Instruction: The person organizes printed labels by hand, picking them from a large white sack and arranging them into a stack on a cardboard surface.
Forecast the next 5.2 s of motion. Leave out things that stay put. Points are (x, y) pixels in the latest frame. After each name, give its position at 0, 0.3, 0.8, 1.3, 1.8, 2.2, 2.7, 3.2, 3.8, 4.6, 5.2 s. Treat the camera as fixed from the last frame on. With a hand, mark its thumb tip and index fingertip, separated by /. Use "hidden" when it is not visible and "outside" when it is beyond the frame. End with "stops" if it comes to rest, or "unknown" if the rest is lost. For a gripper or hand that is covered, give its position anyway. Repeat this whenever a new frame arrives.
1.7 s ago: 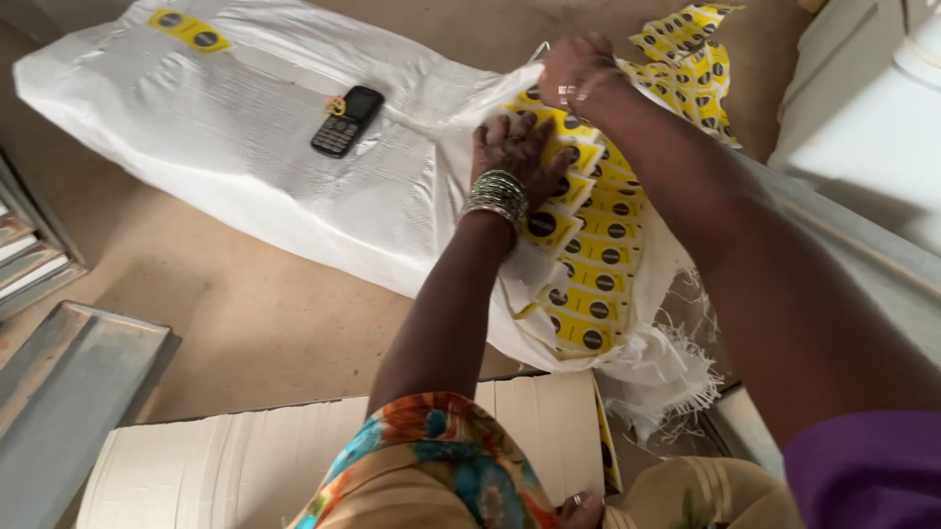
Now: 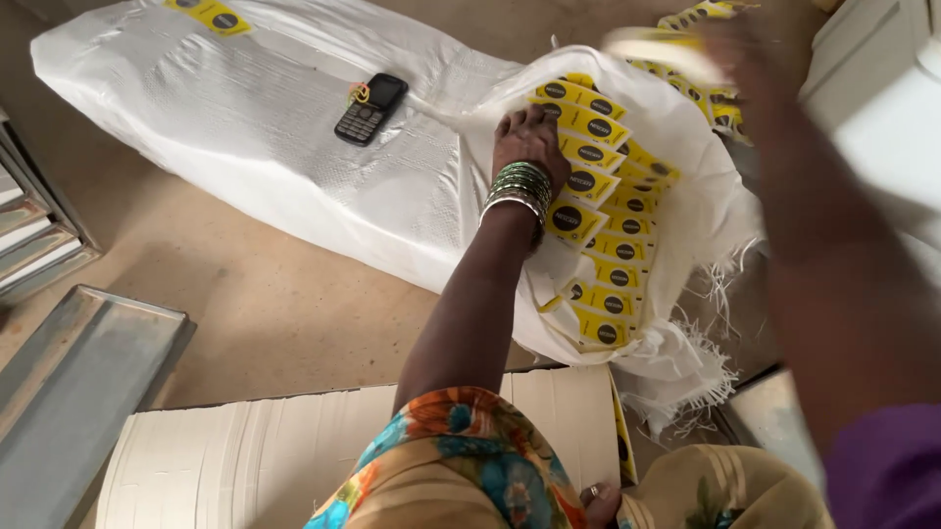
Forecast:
small bundle of yellow printed labels: (665, 53) (823, 225) (453, 474) (407, 428) (387, 427) (404, 443) (400, 447) (604, 379) (592, 420) (567, 418) (552, 440)
left hand: (556, 151)/(547, 110) (534, 137)/(532, 124) (452, 489)/(438, 423) (384, 418)/(375, 398) (352, 443)/(352, 410) (391, 454)/(381, 440) (385, 446)/(379, 441) (499, 457)/(508, 450) (556, 453)/(573, 437) (392, 449)/(404, 398) (167, 491)/(156, 449)
right hand: (689, 38)/(694, 44) (863, 212)/(860, 204) (462, 456)/(491, 452) (417, 455)/(423, 420) (412, 438)/(417, 411) (428, 437)/(435, 405) (418, 445)/(426, 420) (612, 392)/(615, 379) (594, 424)/(613, 412) (551, 417)/(566, 413) (512, 384)/(518, 339)

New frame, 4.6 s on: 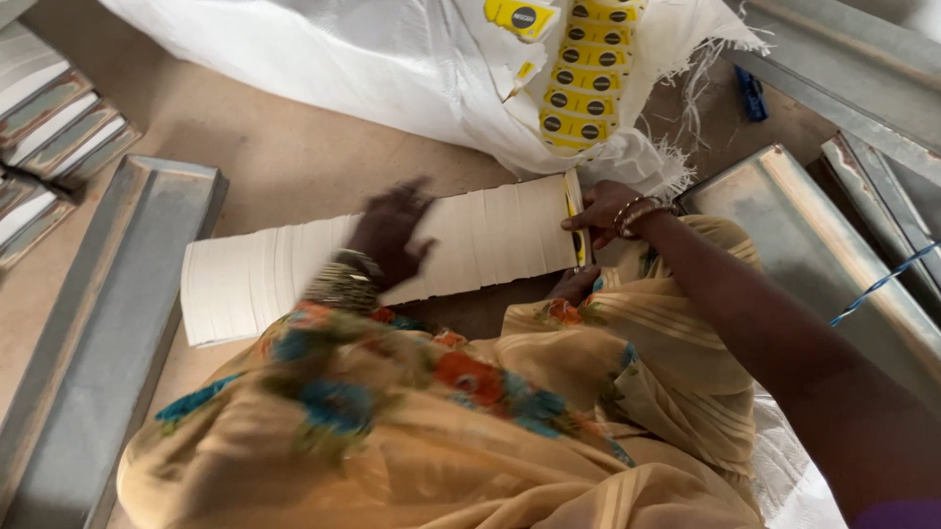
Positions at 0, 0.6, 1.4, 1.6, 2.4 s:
small bundle of yellow printed labels: (578, 220) (568, 242) hidden hidden hidden
long empty metal tray: (96, 338) (96, 338) (96, 338) (135, 327) (97, 300)
left hand: (430, 243)/(433, 198) (263, 248)/(249, 223) (116, 209)/(120, 219) (117, 277)/(109, 274) (200, 286)/(172, 287)
right hand: (564, 222)/(578, 225) (525, 198)/(526, 162) (561, 169)/(564, 157) (586, 147)/(602, 144) (576, 182)/(579, 162)

